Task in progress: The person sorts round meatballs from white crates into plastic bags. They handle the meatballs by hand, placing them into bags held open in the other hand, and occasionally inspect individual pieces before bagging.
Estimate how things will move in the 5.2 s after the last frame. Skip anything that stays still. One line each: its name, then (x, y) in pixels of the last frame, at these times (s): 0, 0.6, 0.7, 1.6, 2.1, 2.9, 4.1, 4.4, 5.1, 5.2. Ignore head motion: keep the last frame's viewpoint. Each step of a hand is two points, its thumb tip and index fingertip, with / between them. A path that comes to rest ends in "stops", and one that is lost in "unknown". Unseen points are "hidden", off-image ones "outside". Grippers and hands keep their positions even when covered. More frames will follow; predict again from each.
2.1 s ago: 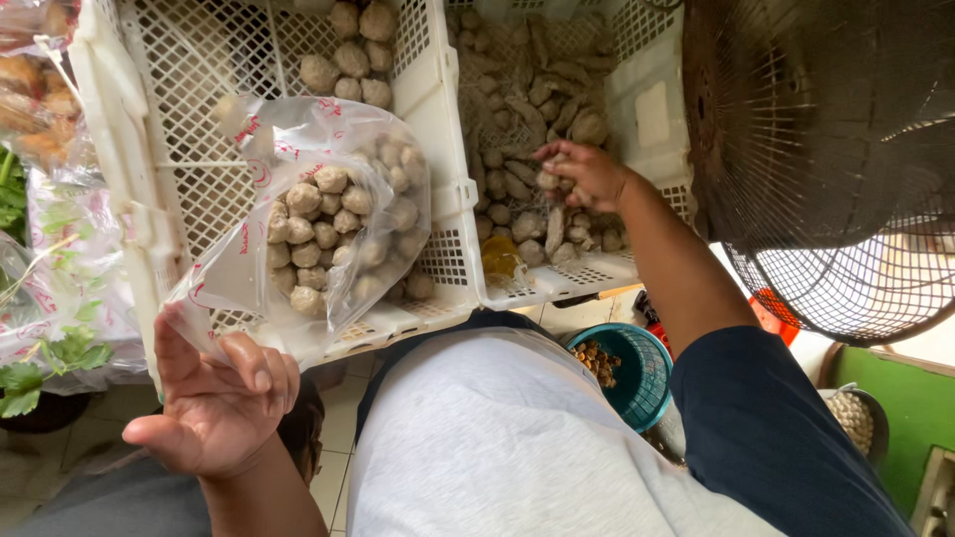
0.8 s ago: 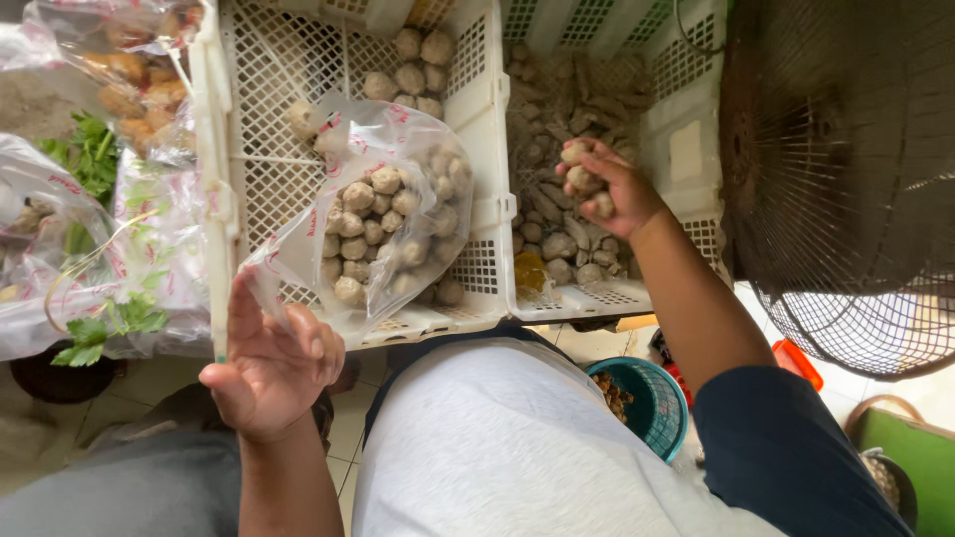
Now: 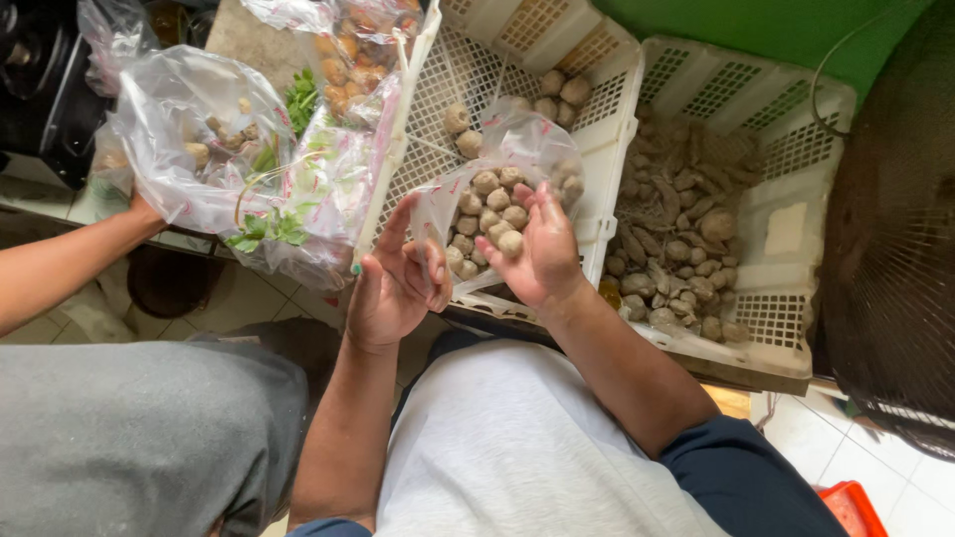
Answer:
clear plastic bag with red print holding meatballs: (500, 201) (516, 206) (517, 205) (496, 201) (516, 208) (589, 192) (513, 215) (536, 209) (545, 228) (488, 197)
handful of elongated meatballs: hidden hidden hidden hidden hidden hidden hidden (678, 238) (655, 306) (593, 309)
left hand: (356, 260)/(413, 196) (337, 274)/(398, 207) (335, 273)/(397, 209) (361, 256)/(418, 194) (506, 219)/(450, 165) (545, 155)/(535, 105) (417, 236)/(407, 203) (409, 237)/(388, 211) (532, 205)/(533, 190) (609, 222)/(631, 192)
right hand: (547, 182)/(507, 182) (607, 301)/(595, 296) (641, 292)/(635, 282) (522, 248)/(515, 228) (708, 308)/(721, 296) (700, 298)/(708, 293) (595, 229)/(608, 218) (677, 230)/(665, 219) (657, 298)/(629, 281) (593, 305)/(560, 286)

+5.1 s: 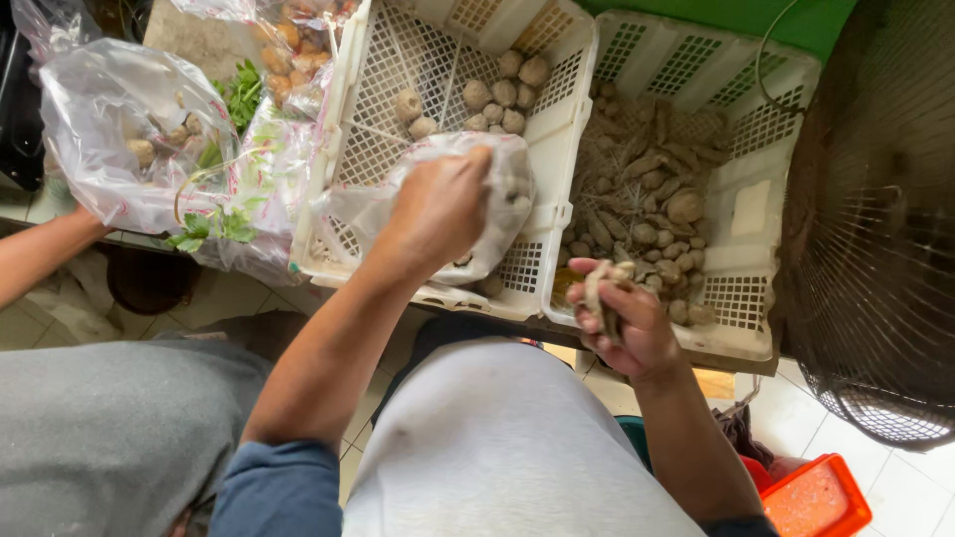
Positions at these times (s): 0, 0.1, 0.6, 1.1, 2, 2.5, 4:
clear plastic bag with red print holding meatballs: (485, 216) (424, 186) (500, 213) (456, 213) (455, 202) (435, 208) (451, 211)
handful of elongated meatballs: (604, 292) (541, 298) hidden hidden hidden hidden hidden
handful of elongated meatballs: hidden hidden hidden hidden (638, 142) (459, 209) hidden
left hand: (476, 192)/(477, 176) (550, 208)/(570, 176) (509, 188)/(498, 113) (408, 214)/(364, 155) (388, 264)/(363, 224) (379, 270)/(318, 222) (366, 272)/(302, 227)
right hand: (606, 284)/(579, 267) (539, 293)/(508, 275) (545, 274)/(526, 263) (646, 179)/(640, 152) (629, 153)/(637, 143) (473, 193)/(456, 168) (600, 140)/(606, 130)

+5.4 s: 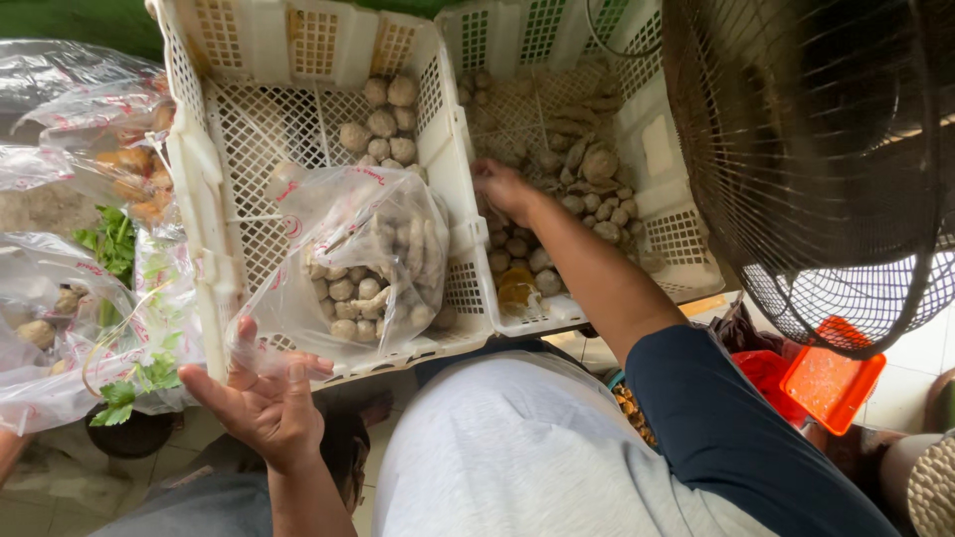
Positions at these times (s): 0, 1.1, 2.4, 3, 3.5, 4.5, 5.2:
clear plastic bag with red print holding meatballs: (366, 265) (368, 268) (356, 283) (366, 265) (364, 264) (348, 264) (370, 260)
left hand: (299, 367)/(182, 368) (308, 374)/(187, 379) (310, 369)/(182, 377) (303, 369)/(178, 381) (304, 367)/(180, 380) (310, 372)/(182, 376) (298, 369)/(167, 382)
right hand: (464, 181)/(465, 173) (555, 133)/(558, 119) (368, 212)/(381, 178) (557, 156)/(548, 135) (544, 189)/(539, 179) (333, 323)/(311, 295) (539, 214)/(519, 200)

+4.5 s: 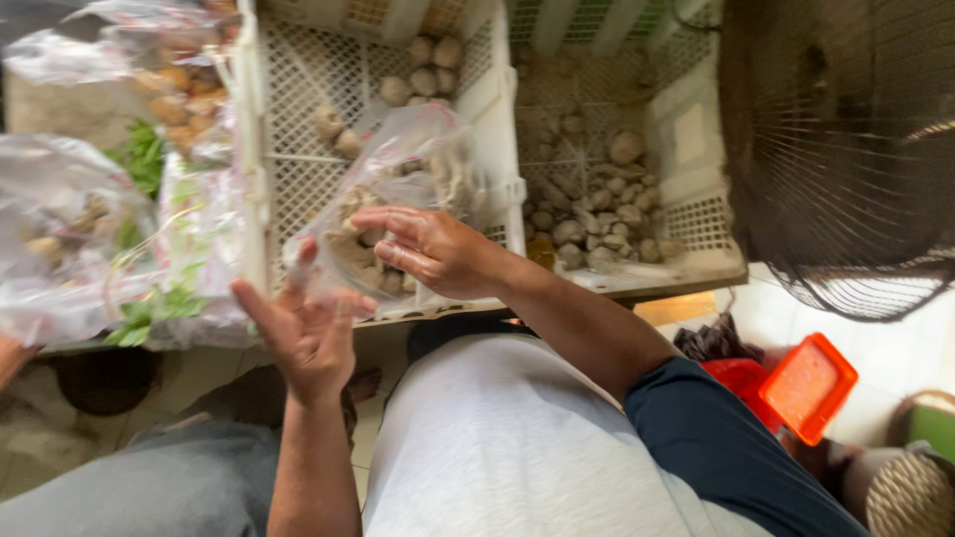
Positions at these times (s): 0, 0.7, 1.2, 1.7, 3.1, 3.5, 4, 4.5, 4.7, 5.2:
left hand: (349, 301)/(234, 280) (336, 298)/(208, 292) (353, 298)/(234, 281) (343, 309)/(216, 299) (351, 311)/(241, 288) (350, 306)/(244, 279) (352, 300)/(248, 275) (348, 306)/(228, 290) (348, 307)/(230, 292) (345, 302)/(219, 283)
right hand: (382, 250)/(359, 223) (563, 193)/(544, 177) (386, 255)/(353, 252) (464, 220)/(443, 195) (615, 127)/(613, 121) (610, 134)/(613, 119) (582, 113)/(560, 105) (435, 230)/(423, 208) (585, 159)/(585, 154) (608, 183)/(604, 161)

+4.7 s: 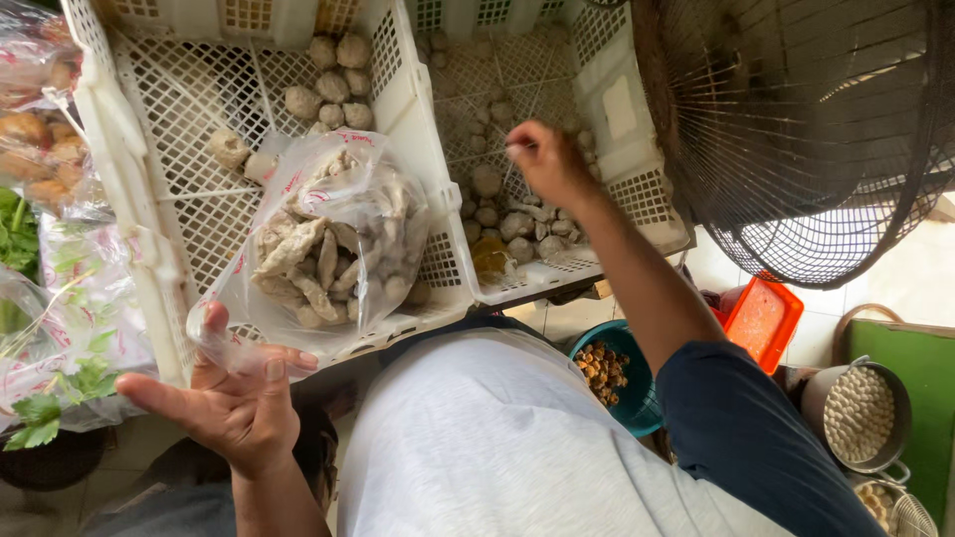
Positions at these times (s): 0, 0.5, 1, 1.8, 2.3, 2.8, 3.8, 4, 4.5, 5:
clear plastic bag with red print holding meatballs: (331, 243) (332, 236) (333, 241) (321, 254) (332, 234) (327, 236) (314, 248) (331, 246) (328, 237) (334, 222)
left hand: (279, 362)/(125, 383) (274, 358)/(109, 377) (282, 354)/(125, 367) (281, 358)/(127, 365) (274, 361)/(107, 379) (269, 359)/(104, 386) (264, 361)/(86, 394) (267, 364)/(90, 399) (242, 354)/(94, 391) (366, 256)/(289, 231)
right hand: (513, 151)/(513, 145) (542, 168)/(536, 145) (544, 206)/(515, 193) (441, 181)/(426, 173) (556, 212)/(534, 205) (560, 223)/(532, 211) (327, 240)/(341, 170) (450, 309)/(431, 282) (610, 228)/(611, 219) (600, 225)/(602, 216)

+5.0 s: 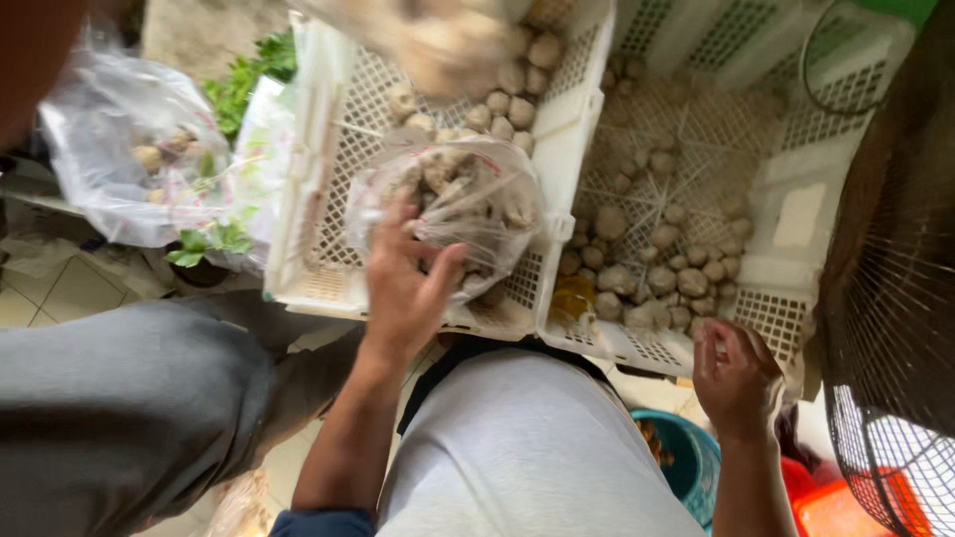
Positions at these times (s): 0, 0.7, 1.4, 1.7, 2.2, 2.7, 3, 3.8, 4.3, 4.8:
clear plastic bag with red print holding meatballs: (448, 209) (456, 245) (449, 236) (432, 232) (418, 231) stops
clear plastic bag of brown fried pieces: (433, 37) (433, 37) (433, 37) (650, 213) (623, 233) (674, 242) (687, 236) (659, 218) (664, 206) (655, 211)
left hand: (457, 253)/(408, 201) (434, 251)/(435, 237) (437, 266)/(442, 199) (342, 281)/(337, 226) (552, 312)/(563, 260) (620, 159)/(622, 158) (675, 92)/(674, 106) (665, 133)/(683, 149) (585, 192)/(606, 184) (579, 217)/(594, 185)
right hand: (702, 330)/(710, 323) (714, 325)/(723, 320) (691, 320)/(716, 306) (589, 193)/(631, 135) (632, 345)/(629, 326) (662, 358)/(673, 336) (697, 318)/(706, 325) (666, 202)/(726, 171) (617, 260)/(607, 246) (643, 221)/(657, 197)

